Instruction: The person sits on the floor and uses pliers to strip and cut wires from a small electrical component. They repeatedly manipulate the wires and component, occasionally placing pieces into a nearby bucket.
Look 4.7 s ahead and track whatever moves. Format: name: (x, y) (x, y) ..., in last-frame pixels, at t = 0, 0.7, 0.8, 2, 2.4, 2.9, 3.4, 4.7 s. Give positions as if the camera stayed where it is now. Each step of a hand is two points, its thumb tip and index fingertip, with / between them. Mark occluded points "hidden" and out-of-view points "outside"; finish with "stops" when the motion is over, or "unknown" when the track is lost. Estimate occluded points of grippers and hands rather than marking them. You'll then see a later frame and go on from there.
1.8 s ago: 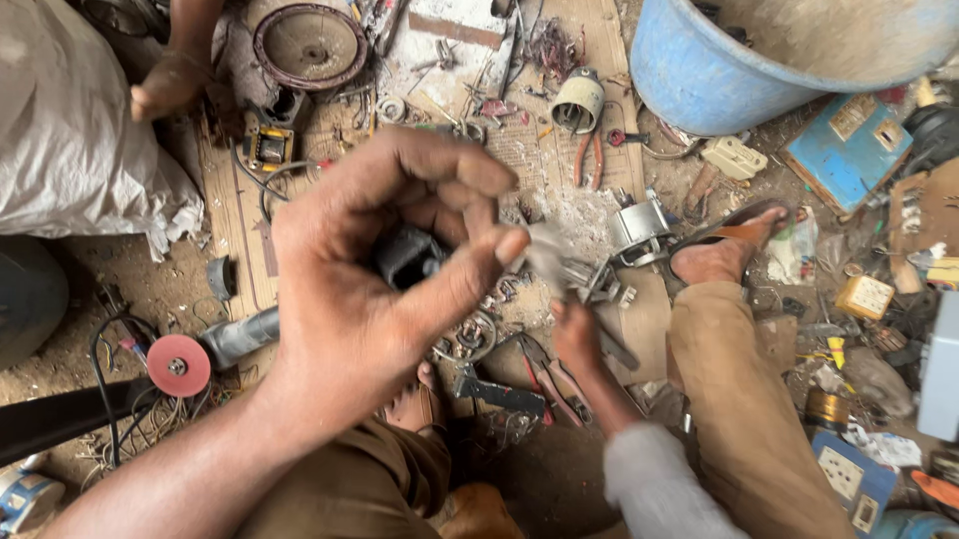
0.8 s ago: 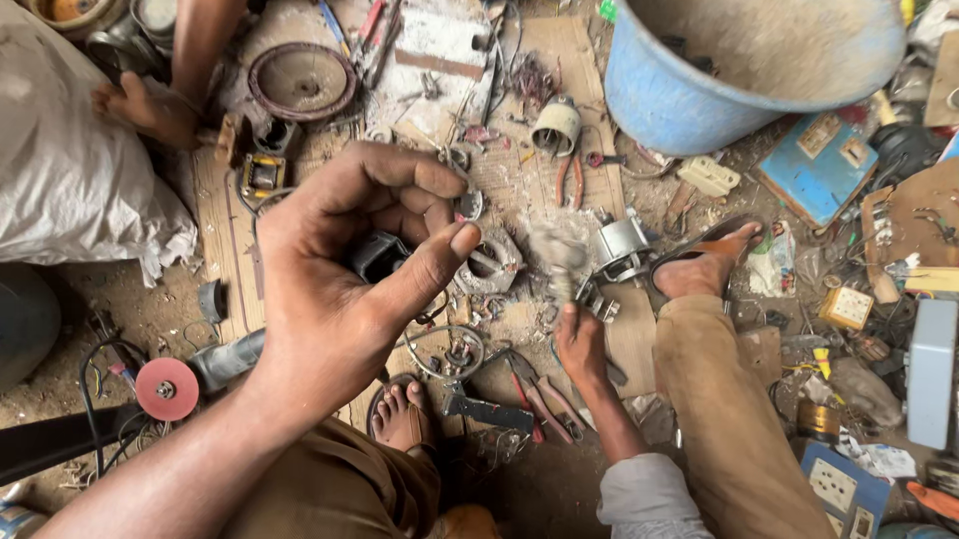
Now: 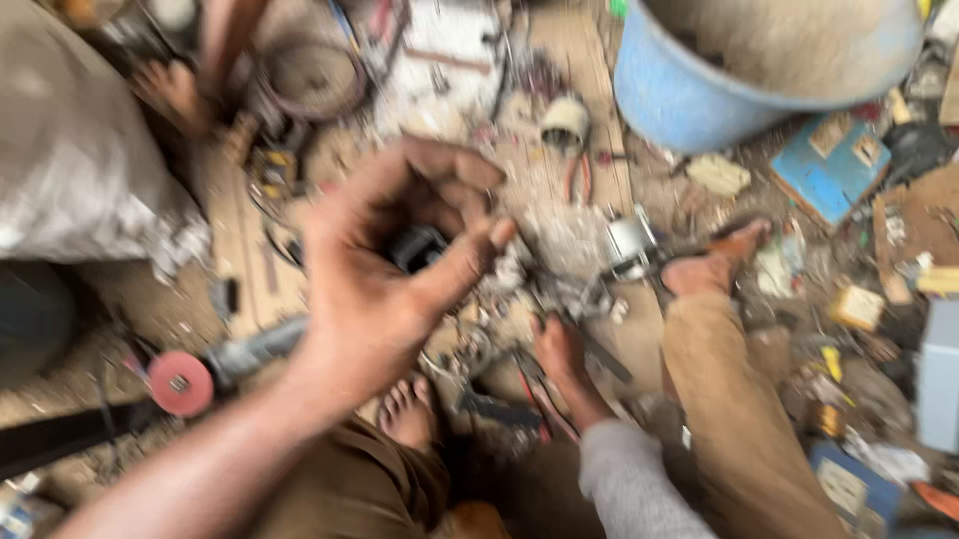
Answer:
black plastic switch housing: (415, 247) (427, 257) (425, 250) (462, 252) (482, 264) (550, 375) (593, 442) (589, 444)
metal hammer: (539, 307) (551, 298) (568, 293) (548, 355) stops
small brass contact piece: hidden hidden hidden hidden (548, 254) (623, 400) (656, 448) (649, 442)
left hand: (500, 231)/(486, 187) (513, 251)/(500, 205) (506, 242)/(498, 204) (537, 260)/(530, 229) (528, 284)/(528, 259) (595, 407)/(607, 396) (650, 488)/(656, 459) (636, 471)/(641, 450)
right hand: (535, 315)/(548, 323) (552, 302)/(554, 332) (571, 308)/(564, 340) (540, 300)/(546, 292) (560, 269)/(562, 262) (636, 401)/(652, 388) (659, 431)/(684, 434) (649, 447)/(683, 438)

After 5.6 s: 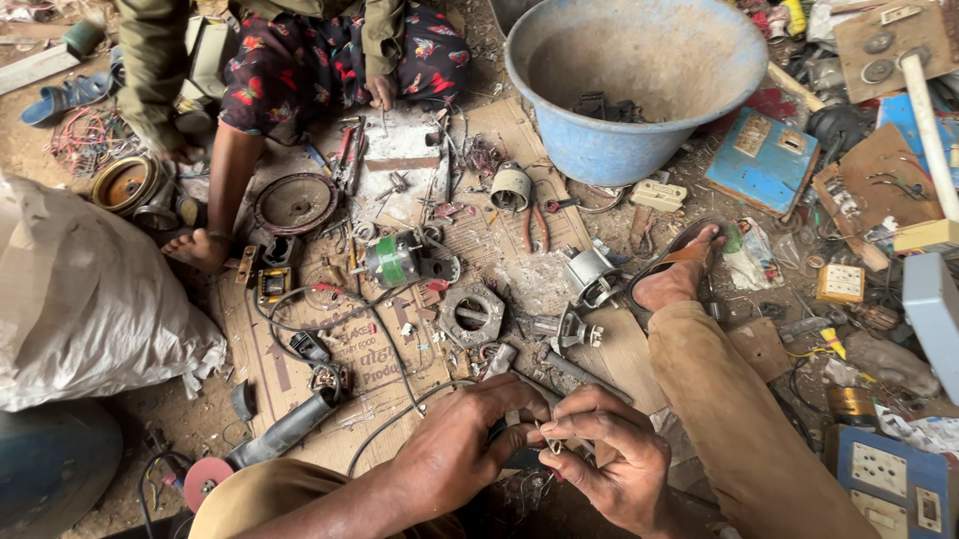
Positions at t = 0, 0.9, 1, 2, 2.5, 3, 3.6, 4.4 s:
black plastic switch housing: (499, 431) (462, 401) (463, 401) hidden hidden hidden (532, 374) (546, 375)
small brass contact piece: (548, 439) (631, 382) (636, 382) outside outside hidden hidden hidden
bunch of thin wires: hidden hidden hidden hidden hidden hidden (525, 425) (494, 382)
left hand: (529, 440)/(539, 410) (510, 406)/(512, 386) (508, 408)/(509, 385) unknown
right hand: (545, 454)/(551, 430) (648, 378)/(640, 365) (652, 379)/(644, 368) outside outside outside (592, 428)/(606, 355) (536, 409)/(547, 353)

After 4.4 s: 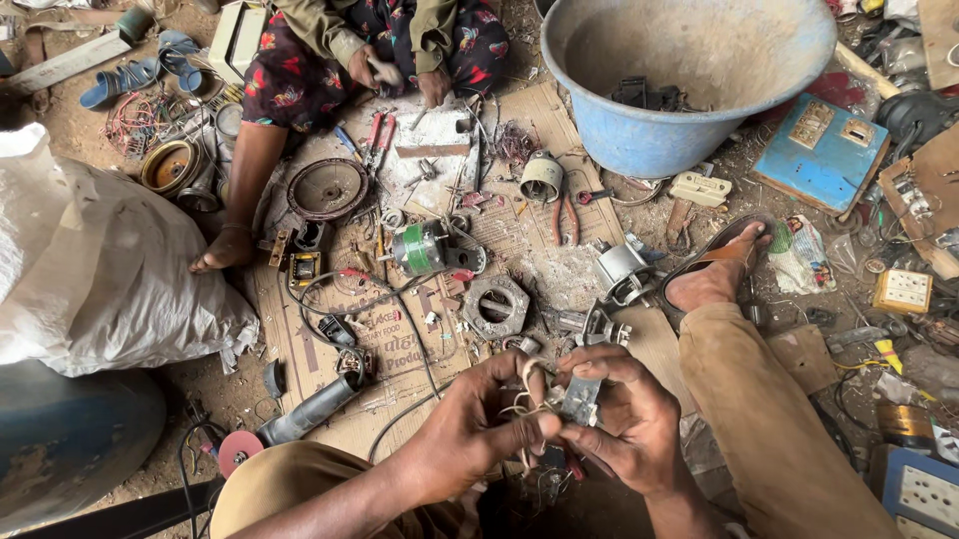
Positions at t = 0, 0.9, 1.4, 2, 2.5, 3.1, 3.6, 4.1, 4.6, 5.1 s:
black plastic switch housing: (580, 398) (585, 415) (582, 404) (554, 426) (486, 357) (437, 349) (430, 332) (446, 347) (452, 359) (457, 365)
red-handled screwdriver: (579, 468) (579, 468) (579, 468) (570, 459) (566, 455) (547, 323) (548, 406) (522, 440) (503, 419) (496, 420)
left hand: (557, 427)/(545, 403) (563, 436)/(553, 407) (543, 416)/(546, 421) (541, 432)/(529, 388) (456, 345)/(506, 349) (394, 295)/(472, 351) (380, 316)/(456, 321) (421, 308)/(468, 334) (432, 347)/(467, 341) (432, 346)/(474, 353)
right hand: (569, 431)/(583, 374) (555, 432)/(566, 382) (547, 425)/(581, 368) (539, 456)/(543, 378) (539, 429)/(550, 423) (564, 292)/(548, 296) (539, 447)/(529, 381) (541, 461)/(536, 428) (540, 457)/(529, 422) (532, 462)/(527, 422)

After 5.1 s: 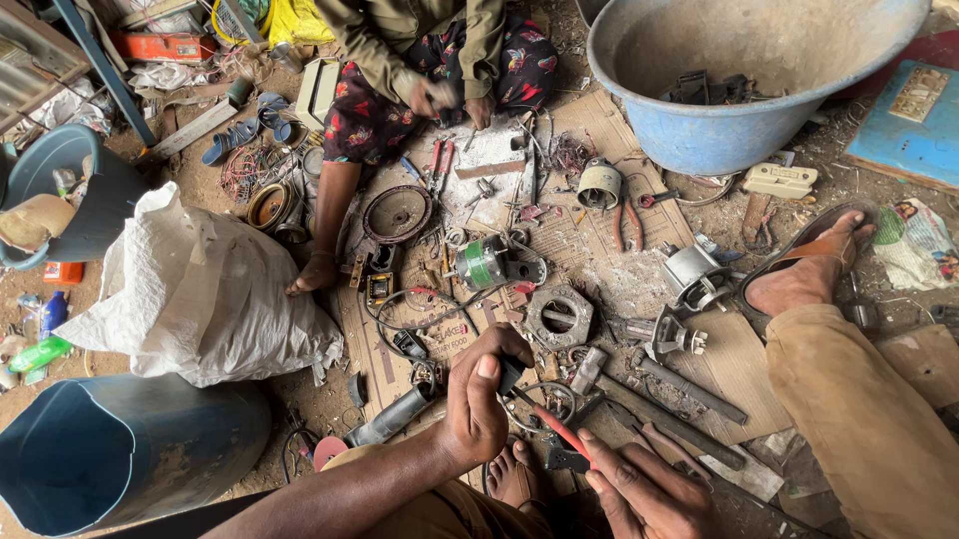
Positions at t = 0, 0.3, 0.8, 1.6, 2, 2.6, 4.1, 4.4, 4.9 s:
black plastic switch housing: (508, 373) (506, 370) (501, 369) (496, 368) (501, 369) (505, 359) (512, 357) (516, 357) (536, 368)
red-handled screwdriver: (563, 431) (567, 430) (564, 424) (547, 422) (556, 422) (570, 413) (579, 404) (580, 399) (590, 405)
left hand: (481, 354)/(526, 362) (480, 352)/(520, 359) (475, 352)/(514, 358) (469, 343)/(505, 359) (478, 353)/(513, 358) (486, 340)/(517, 353) (496, 339)/(522, 349) (498, 356)/(515, 347) (524, 356)/(514, 337)
right hand: (596, 475)/(588, 432) (594, 468)/(587, 427) (593, 461)/(577, 418) (576, 465)/(567, 421) (584, 447)/(572, 441) (593, 434)/(595, 412) (591, 421)/(609, 413) (599, 419)/(600, 394) (604, 420)/(607, 398)

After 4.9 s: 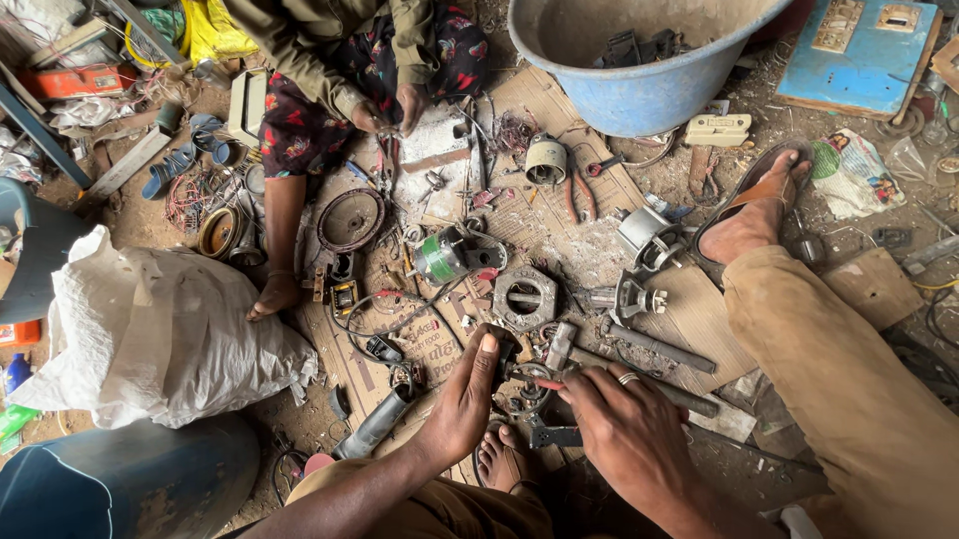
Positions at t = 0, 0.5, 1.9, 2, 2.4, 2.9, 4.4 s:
black plastic switch housing: (503, 356) (516, 369) (534, 379) (536, 383) (544, 388) (558, 387) hidden
red-handled screwdriver: (557, 386) (567, 391) (663, 420) stops
bunch of thin wires: hidden hidden (530, 429) (533, 432) (534, 430) (531, 425) (556, 445)
left hand: (487, 347)/(480, 328) (504, 357)/(490, 334) (506, 348)/(534, 384) (515, 352)/(536, 383) (526, 362)/(560, 370) (543, 364)/(566, 386) (561, 382)/(583, 387)
right hand: (576, 398)/(575, 376) (578, 398)/(577, 388) (541, 416)/(549, 358) (539, 416)/(547, 354) (557, 408)/(549, 390) (574, 404)/(572, 394) (590, 399)/(590, 393)

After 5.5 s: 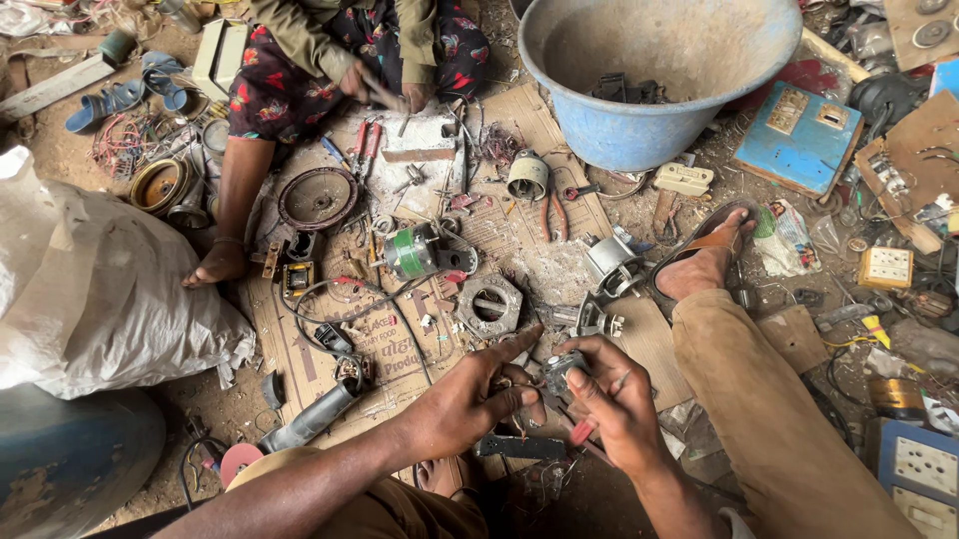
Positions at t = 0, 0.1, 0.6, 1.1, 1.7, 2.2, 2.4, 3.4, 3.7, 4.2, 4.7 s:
small grey rotary switch: (563, 371) (564, 372) (562, 380) (586, 372) (592, 361) (544, 393) (540, 396) (623, 329) (601, 344) (547, 382) (547, 380)
left hand: (536, 401)/(537, 326) (531, 398)/(537, 341) (521, 388)/(530, 376) (538, 410)/(547, 417) (554, 404)/(555, 426) (531, 374)/(522, 395) (520, 374)/(514, 392) (469, 327)/(455, 360) (488, 348)/(500, 329) (537, 398)/(538, 361) (537, 400)/(542, 368)
right hand: (571, 373)/(560, 353) (569, 379)/(565, 350) (559, 399)/(560, 350) (572, 385)/(580, 345) (575, 377)/(588, 339) (544, 409)/(557, 364) (536, 407)/(549, 376) (607, 341)/(613, 324) (636, 336)/(655, 313) (552, 392)/(550, 372) (567, 381)/(557, 378)

